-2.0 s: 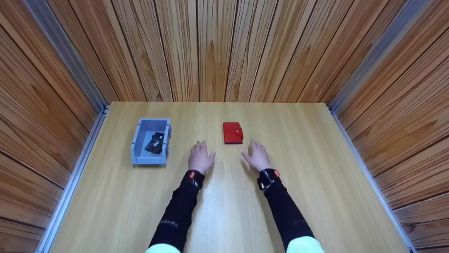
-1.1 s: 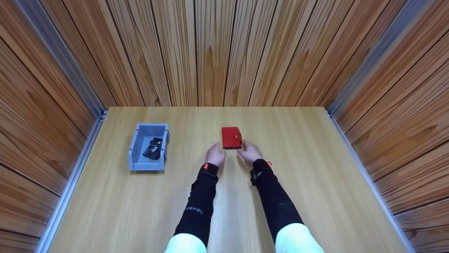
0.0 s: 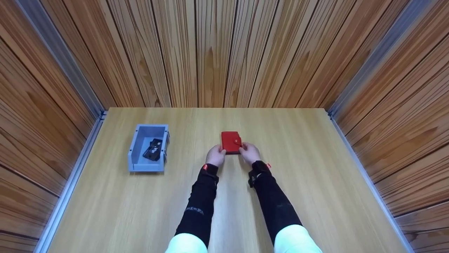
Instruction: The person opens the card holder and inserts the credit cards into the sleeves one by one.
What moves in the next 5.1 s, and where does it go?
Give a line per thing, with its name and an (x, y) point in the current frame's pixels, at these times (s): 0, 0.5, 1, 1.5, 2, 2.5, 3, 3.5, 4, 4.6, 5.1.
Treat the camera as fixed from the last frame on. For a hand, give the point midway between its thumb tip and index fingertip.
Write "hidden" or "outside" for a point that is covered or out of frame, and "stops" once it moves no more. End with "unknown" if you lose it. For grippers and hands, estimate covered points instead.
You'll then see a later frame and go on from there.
red card holder: (231, 142) (230, 150) (230, 155) (231, 161) (230, 167) (231, 172) (232, 176) (233, 179) stops
left hand: (229, 149) (226, 156) (223, 162) (225, 168) (225, 174) (224, 178) (227, 182) (227, 185) stops
right hand: (244, 146) (243, 151) (244, 158) (245, 164) (244, 170) (244, 174) (246, 179) (247, 183) (247, 182) (241, 181) (241, 179)

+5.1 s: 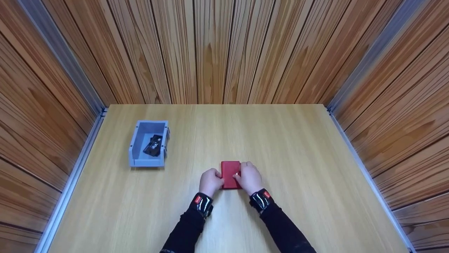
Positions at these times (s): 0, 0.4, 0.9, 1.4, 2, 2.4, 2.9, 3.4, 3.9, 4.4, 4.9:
right hand: (241, 174) (241, 174) (243, 173) (243, 173) (243, 174) (245, 174) (246, 174) (249, 171) (253, 172) stops

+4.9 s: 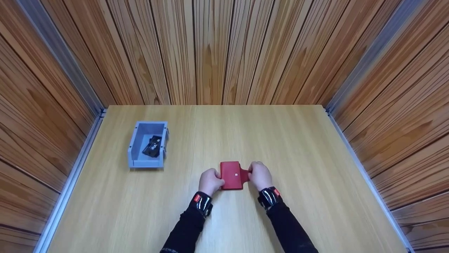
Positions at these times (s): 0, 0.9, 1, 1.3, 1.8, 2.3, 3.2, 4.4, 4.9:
left hand: (224, 182) (224, 182) (224, 182) (224, 181) (237, 173) (244, 174) (238, 173) (220, 174) (212, 176)

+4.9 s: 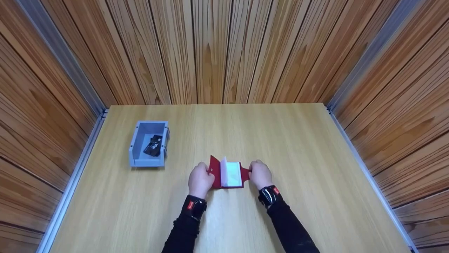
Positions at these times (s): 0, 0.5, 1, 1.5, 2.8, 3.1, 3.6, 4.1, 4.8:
left hand: (212, 174) (206, 177) stops
right hand: (254, 173) (254, 173) (254, 173) (254, 173) (244, 166) (240, 166) (238, 166) (237, 167) (238, 171)

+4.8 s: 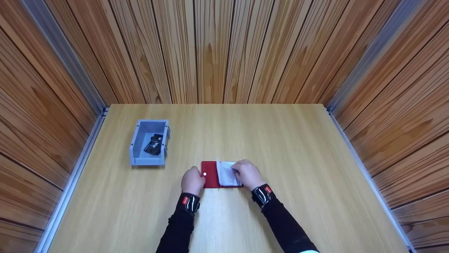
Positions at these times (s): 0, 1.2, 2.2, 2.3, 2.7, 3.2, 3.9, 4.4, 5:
left hand: (205, 178) (204, 178) (204, 178) (203, 178) (203, 178) (202, 177) (206, 173) (197, 161) (169, 138)
right hand: (238, 170) (230, 165) (223, 173) stops

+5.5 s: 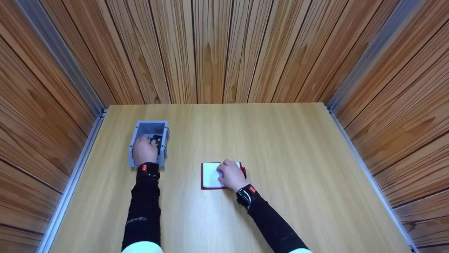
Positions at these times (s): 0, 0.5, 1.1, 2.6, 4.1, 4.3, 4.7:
black credit card: (156, 144) (155, 144) (155, 144) (156, 143) (152, 133) (151, 129) (160, 126)
left hand: (155, 140) (158, 146) (161, 150) (159, 152) (151, 136) (150, 133) (159, 129)

